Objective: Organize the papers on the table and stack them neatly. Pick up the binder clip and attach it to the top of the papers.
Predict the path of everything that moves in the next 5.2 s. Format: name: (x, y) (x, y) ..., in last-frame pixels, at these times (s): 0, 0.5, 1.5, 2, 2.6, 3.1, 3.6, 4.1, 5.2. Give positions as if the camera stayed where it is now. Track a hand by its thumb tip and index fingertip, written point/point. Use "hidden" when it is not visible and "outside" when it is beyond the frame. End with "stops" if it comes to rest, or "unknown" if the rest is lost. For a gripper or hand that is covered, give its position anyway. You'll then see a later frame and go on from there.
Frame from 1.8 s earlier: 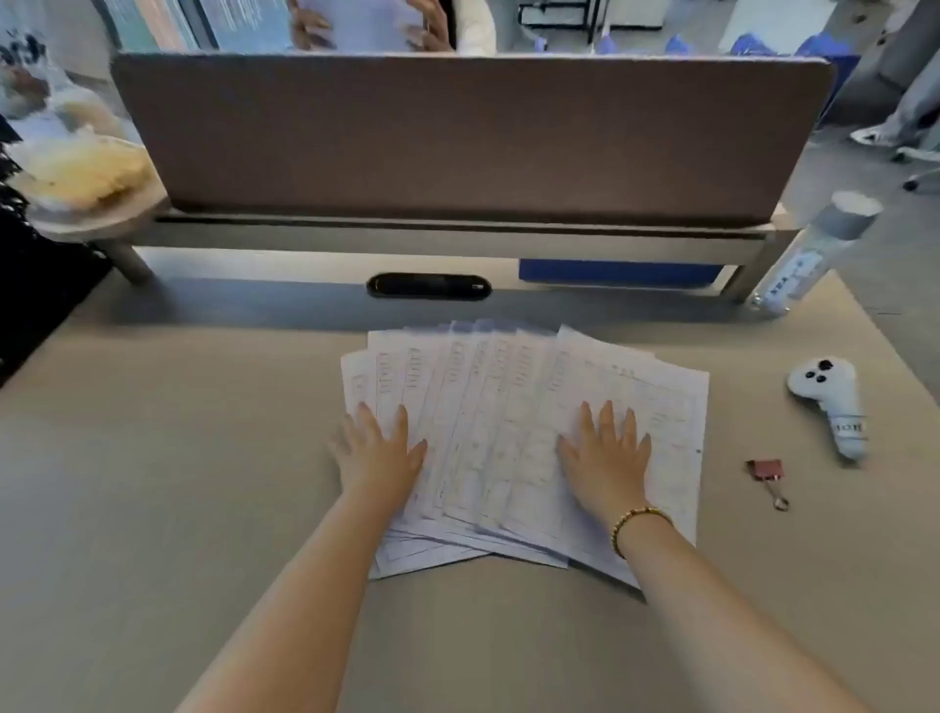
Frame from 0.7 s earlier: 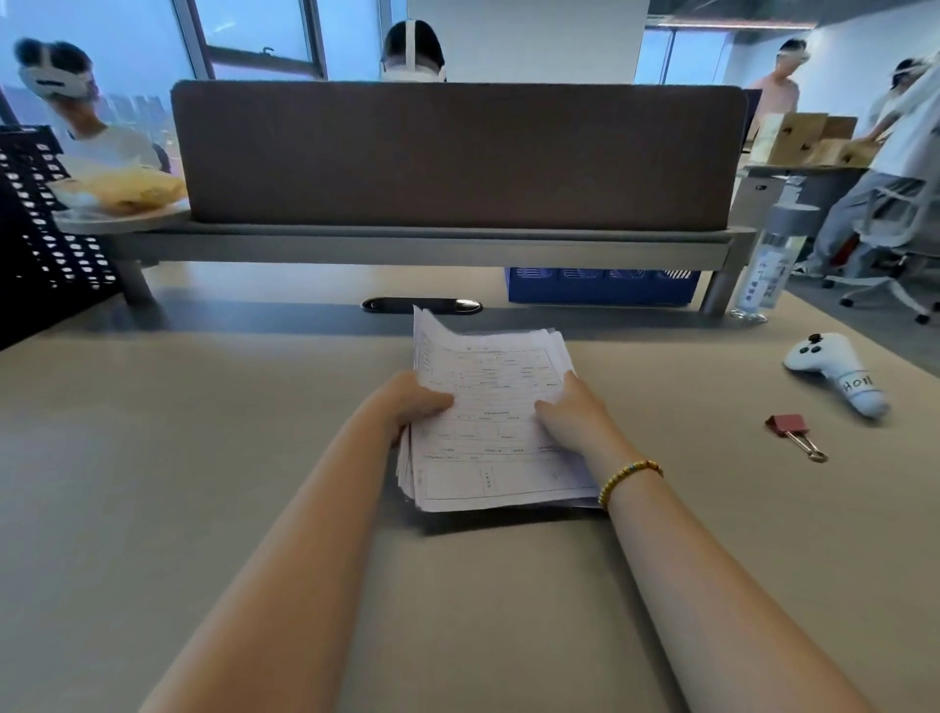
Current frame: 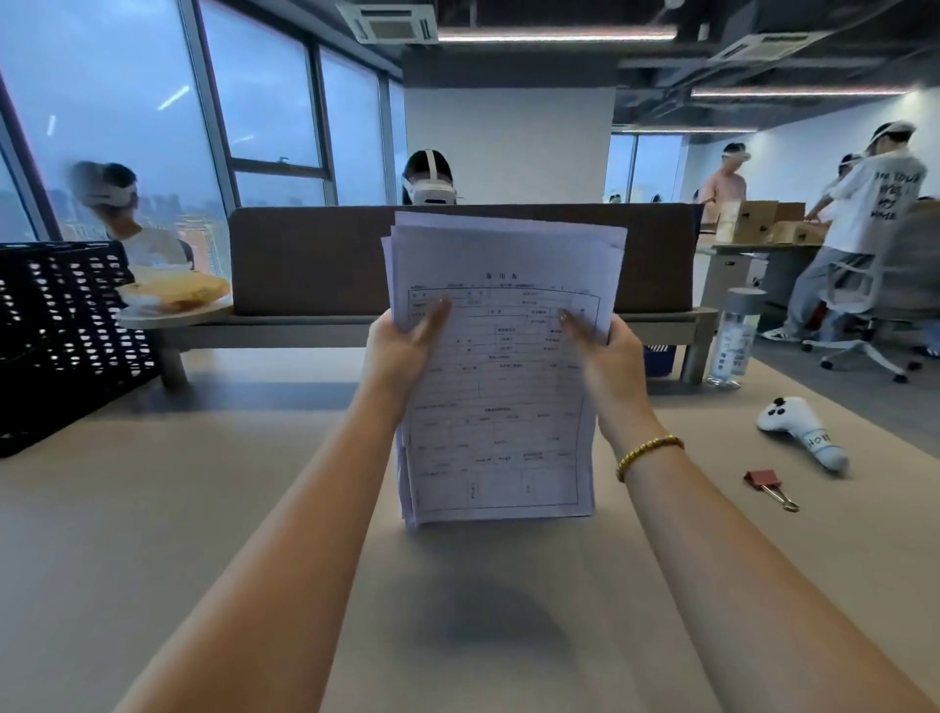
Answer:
stack of printed papers: (501, 373) (520, 373) (544, 418) (586, 504) (576, 505) stops
pink binder clip: (764, 481) (764, 481) (764, 481) (764, 481) (764, 481) (752, 479) (733, 477) (726, 470) (551, 465)
left hand: (447, 294)/(447, 304) (450, 282)/(452, 306) (478, 354)/(486, 372) (506, 457)/(497, 457) (638, 449)/(630, 442) (651, 469)/(647, 463) (651, 468)/(646, 467) (646, 463)/(645, 466) (534, 459)/(537, 467)
right hand: (563, 308)/(569, 311) (607, 255)/(623, 261) (634, 370)/(612, 394) (658, 468)/(660, 476) (765, 478)/(780, 473) (770, 483)/(794, 484) (770, 493)/(771, 471) (746, 479)/(753, 477) (594, 464)/(584, 463)

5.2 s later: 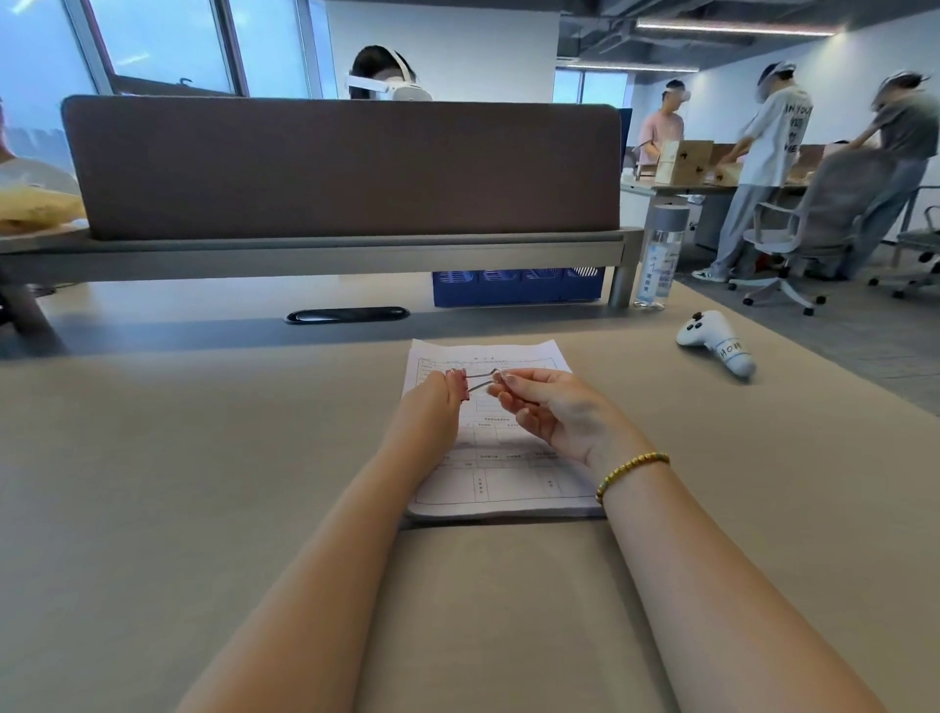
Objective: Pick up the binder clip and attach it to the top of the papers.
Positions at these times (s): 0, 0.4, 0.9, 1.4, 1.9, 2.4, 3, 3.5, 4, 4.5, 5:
stack of printed papers: (493, 426) (493, 426) (493, 426) (493, 426) (493, 426) (493, 426) (493, 425) (490, 428) (485, 411) (466, 284) (461, 292)
pink binder clip: (461, 385) (465, 390) (470, 382) (491, 393) (485, 374) (487, 378) (516, 365) (524, 399) (529, 359) (520, 246) (458, 97)
left hand: (444, 380)/(450, 390) (454, 382)/(457, 393) (465, 369)/(480, 403) (461, 365)/(474, 394) (467, 365)/(462, 405) (472, 379)/(484, 394) (431, 371)/(433, 370) (423, 372)/(404, 397) (423, 381)/(423, 364) (387, 208)/(392, 223) (377, 162)/(387, 189)
right hand: (503, 379)/(493, 379) (501, 387)/(492, 387) (494, 380)/(497, 399) (508, 378)/(506, 399) (498, 365)/(501, 389) (503, 363)/(506, 379) (522, 354)/(527, 387) (531, 386)/(551, 422) (531, 348)/(524, 381) (526, 243)/(527, 247) (467, 126)/(503, 95)

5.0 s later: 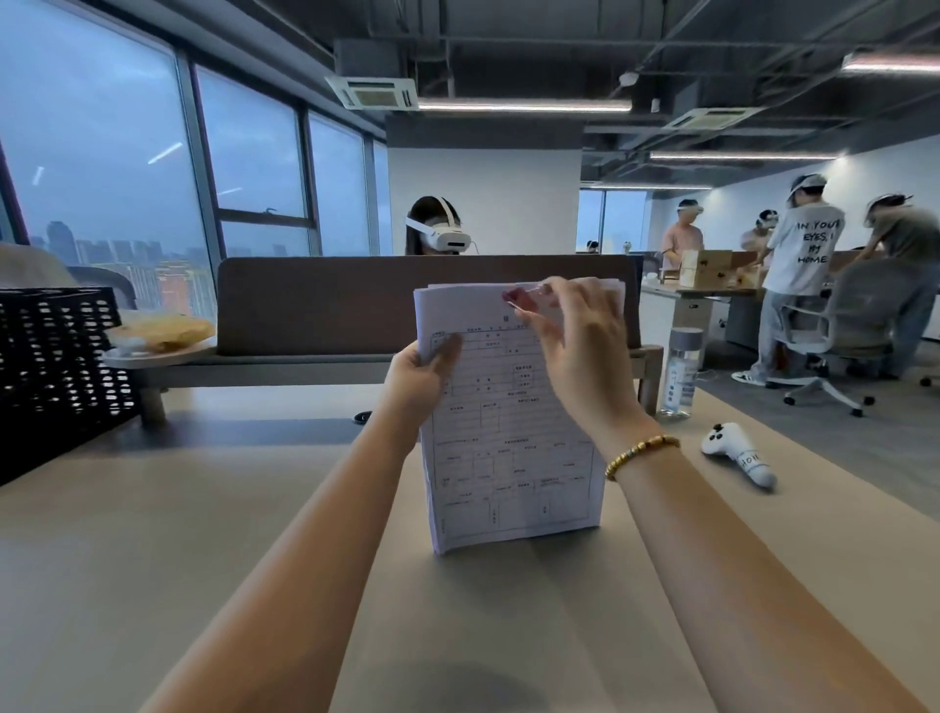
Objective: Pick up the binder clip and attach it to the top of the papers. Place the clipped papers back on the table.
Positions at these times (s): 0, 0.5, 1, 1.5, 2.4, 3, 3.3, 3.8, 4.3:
stack of printed papers: (514, 415) (515, 410) (515, 410) (513, 411) (516, 410) (526, 414) (528, 410) (491, 407) (441, 422)
pink binder clip: (519, 300) (483, 274) (475, 284) (472, 291) (477, 294) (489, 302) (491, 299) (456, 289) (421, 308)
left hand: (460, 330)/(465, 345) (450, 319)/(456, 329) (446, 319)/(453, 326) (445, 329)/(450, 334) (443, 354)/(453, 361) (449, 362)/(461, 364) (455, 372)/(463, 374) (418, 372)/(430, 378) (363, 459)/(372, 464)
right hand: (524, 313)/(546, 290) (479, 264)/(490, 248) (473, 266)/(481, 267) (457, 274)/(488, 289) (462, 313)/(465, 307) (456, 322)/(484, 325) (464, 316)/(489, 306) (548, 379)/(545, 382) (501, 459)/(495, 466)

